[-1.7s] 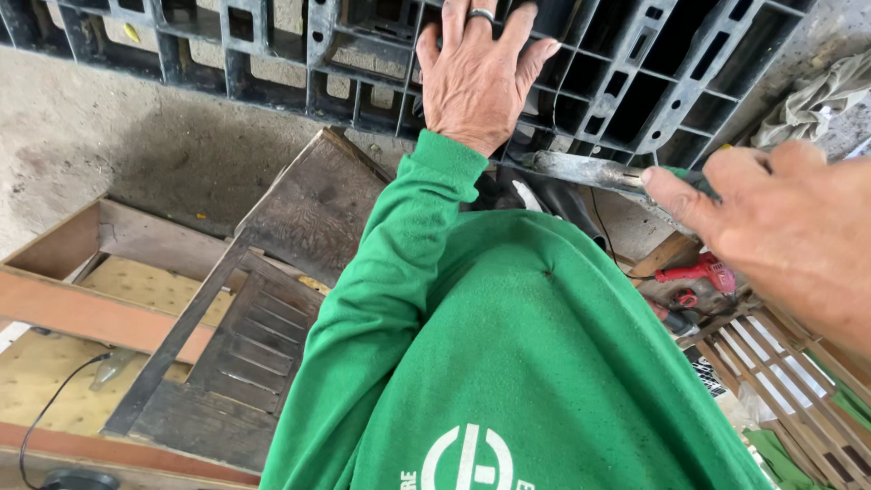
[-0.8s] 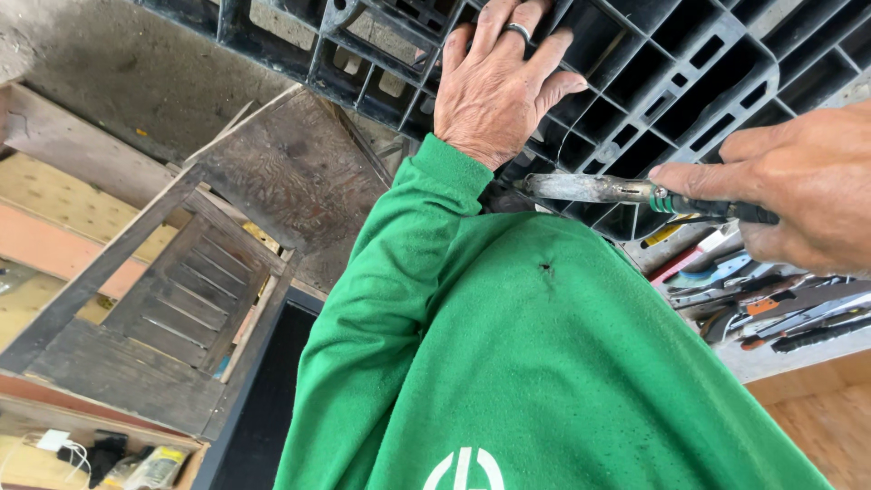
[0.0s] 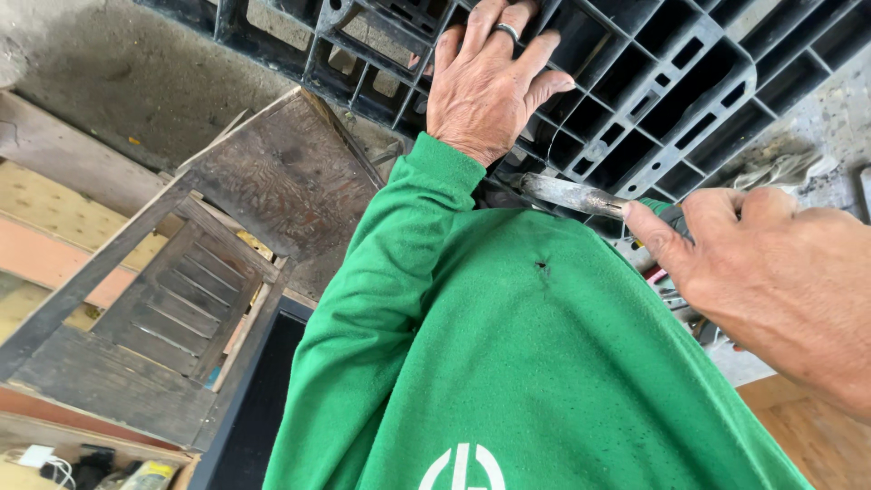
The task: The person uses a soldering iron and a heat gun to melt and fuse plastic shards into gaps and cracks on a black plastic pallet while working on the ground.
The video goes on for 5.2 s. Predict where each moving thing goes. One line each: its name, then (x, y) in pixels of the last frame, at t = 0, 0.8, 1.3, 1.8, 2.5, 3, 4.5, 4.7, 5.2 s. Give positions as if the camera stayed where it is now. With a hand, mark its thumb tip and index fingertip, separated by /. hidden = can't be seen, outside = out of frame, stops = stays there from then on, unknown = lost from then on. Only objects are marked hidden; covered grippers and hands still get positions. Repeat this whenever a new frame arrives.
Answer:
green-handled soldering iron: (619, 208) (606, 238) (614, 228) (620, 219) (618, 213) (624, 195) (627, 184) (624, 182) (615, 213)
left hand: (571, 82)/(550, 34) (569, 84)/(547, 38) (569, 81)/(552, 25) (571, 80)/(551, 26) (571, 75)/(553, 13) (569, 73)/(550, 16) (572, 75)/(546, 30) (573, 75)/(546, 31) (571, 77)/(551, 25)
right hand: (725, 256)/(648, 210) (688, 297)/(630, 242) (730, 309)/(636, 236) (708, 286)/(641, 217) (735, 269)/(647, 225) (725, 242)/(646, 180) (736, 211)/(650, 161) (720, 208)/(639, 174) (700, 263)/(636, 215)

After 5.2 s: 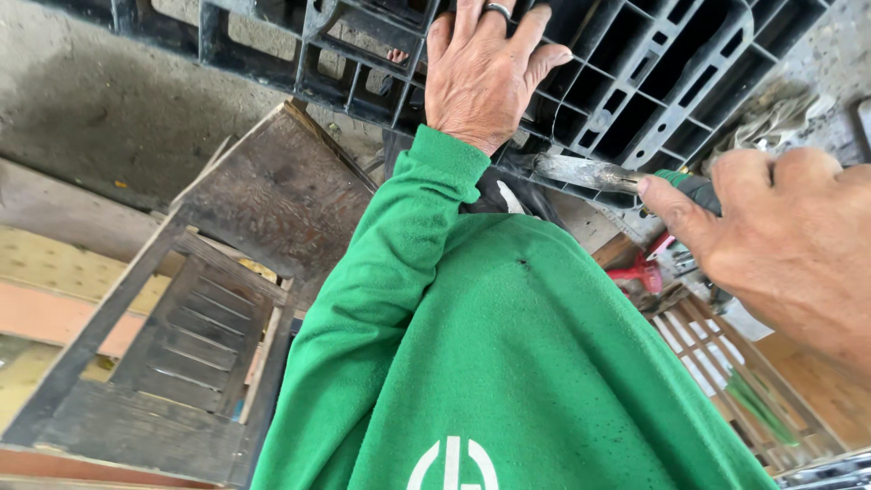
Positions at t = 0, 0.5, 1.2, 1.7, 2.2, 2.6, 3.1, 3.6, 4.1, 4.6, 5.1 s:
green-handled soldering iron: (631, 181) (622, 197) (627, 183) (632, 169) (623, 184) (619, 207) (590, 249) (563, 269) (566, 270) (550, 311) (566, 305)
right hand: (726, 219)/(653, 180) (700, 260)/(641, 197) (706, 246)/(645, 192) (696, 214)/(649, 168) (667, 254)/(664, 194) (690, 276)/(642, 212) (631, 315)/(625, 259) (589, 332)/(563, 299) (592, 330)/(555, 303) (565, 373)/(554, 339) (547, 355)/(562, 313)

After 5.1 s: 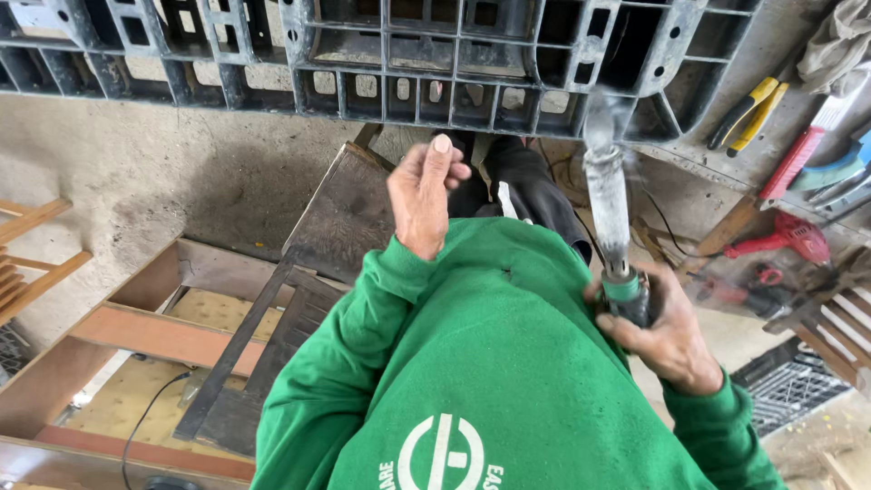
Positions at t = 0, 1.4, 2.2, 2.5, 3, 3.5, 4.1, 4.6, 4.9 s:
green-handled soldering iron: (616, 261) (723, 95) (717, 139) (682, 93) outside outside outside outside outside
left hand: (439, 141)/(458, 151) (662, 154)/(671, 113) (658, 159)/(666, 127) (586, 189)/(568, 181) (544, 205)/(524, 179) (633, 51)/outside (616, 4)/outside (608, 2)/outside (588, 45)/(585, 14)
right hand: (603, 321)/(615, 271) (669, 131)/(697, 119) (661, 179)/(687, 166) (637, 145)/(660, 128) (631, 16)/outside outside outside outside outside

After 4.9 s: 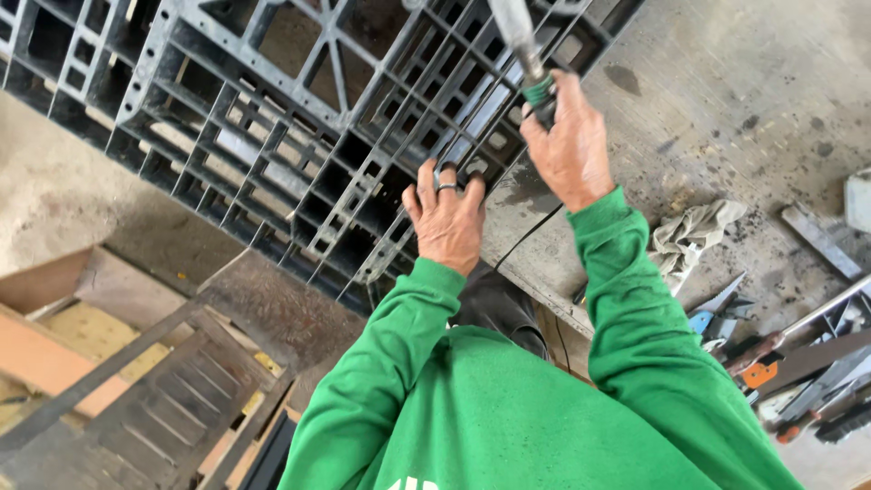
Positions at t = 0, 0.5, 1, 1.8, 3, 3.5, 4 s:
green-handled soldering iron: (532, 71) (405, 186) (312, 139) (340, 61) outside (245, 36) (399, 73)
black plastic pallet: (299, 95) (285, 123) (338, 94) (341, 80) stops
left hand: (479, 204)/(478, 184) (342, 269)/(346, 243) (220, 217)/(163, 179) (58, 118)/(87, 111) outside (133, 20)/outside (282, 95)/(279, 64)
right hand: (528, 105)/(547, 80) (396, 216)/(416, 192) (301, 172)/(317, 146) (318, 102)/(334, 79) (127, 1)/outside (205, 59)/(232, 47) (358, 88)/(385, 76)

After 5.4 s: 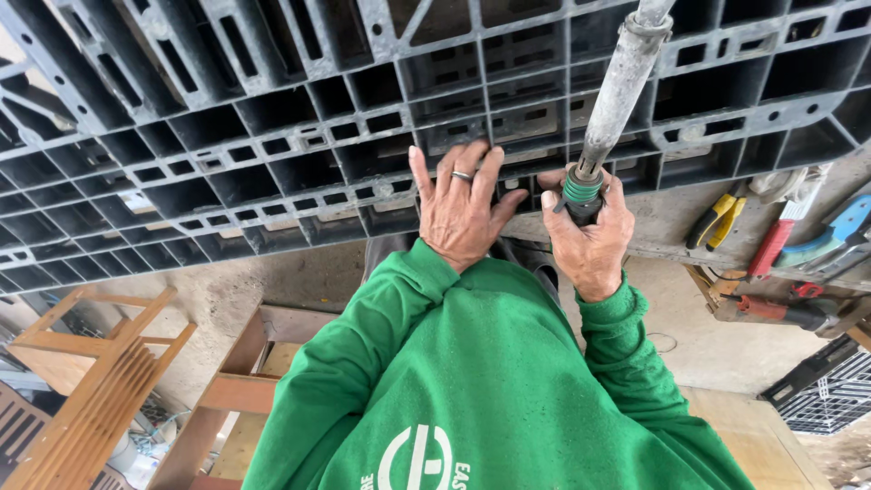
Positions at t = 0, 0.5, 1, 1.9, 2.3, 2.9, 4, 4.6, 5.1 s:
green-handled soldering iron: (588, 165) (635, 146) (558, 164) (561, 152) (562, 153) (569, 156) (396, 1) (414, 3) (429, 10)
black plastic pallet: (408, 102) (410, 91) (378, 69) (334, 4) (313, 16) outside outside stops
left hand: (519, 197)/(497, 145) (520, 184)/(508, 136) (515, 183)/(508, 137) (515, 187)/(504, 139) (512, 190)/(502, 144) (511, 198)/(499, 148) outside outside outside
right hand: (548, 195)/(571, 170) (588, 170)/(614, 150) (541, 193)/(566, 166) (531, 189)/(554, 162) (532, 190)/(552, 167) (552, 194)/(559, 163) (383, 57)/(392, 24) (391, 59)/(406, 22) (402, 70)/(417, 30)

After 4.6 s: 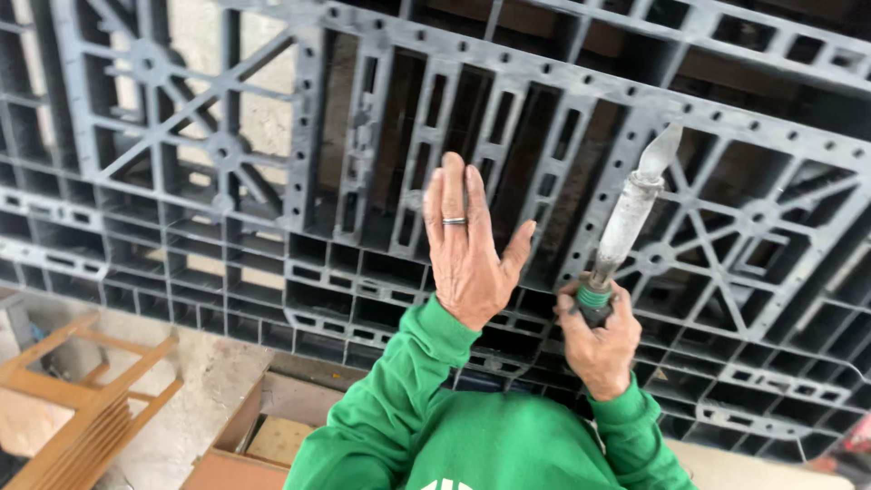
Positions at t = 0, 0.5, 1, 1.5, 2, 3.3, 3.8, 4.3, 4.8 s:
green-handled soldering iron: (600, 276) (600, 277) (604, 272) (655, 423) outside (717, 472) (715, 473) (723, 468) (711, 480)
black plastic pallet: (470, 143) (470, 143) (470, 143) (470, 143) (470, 143) (470, 143) (470, 143) (455, 271) (440, 239)
left hand: (529, 221)/(463, 165) (557, 194)/(508, 125) (560, 192)/(504, 126) (633, 397)/(645, 354) outside outside outside/(607, 489) (593, 479)/(598, 466) (545, 464)/(553, 446)
right hand: (565, 297)/(585, 280) (565, 304)/(584, 282) (577, 306)/(583, 282) (616, 435)/(636, 424) outside (691, 481)/(705, 474) (689, 476)/(709, 470) (688, 475)/(704, 472) (673, 482)/(690, 483)

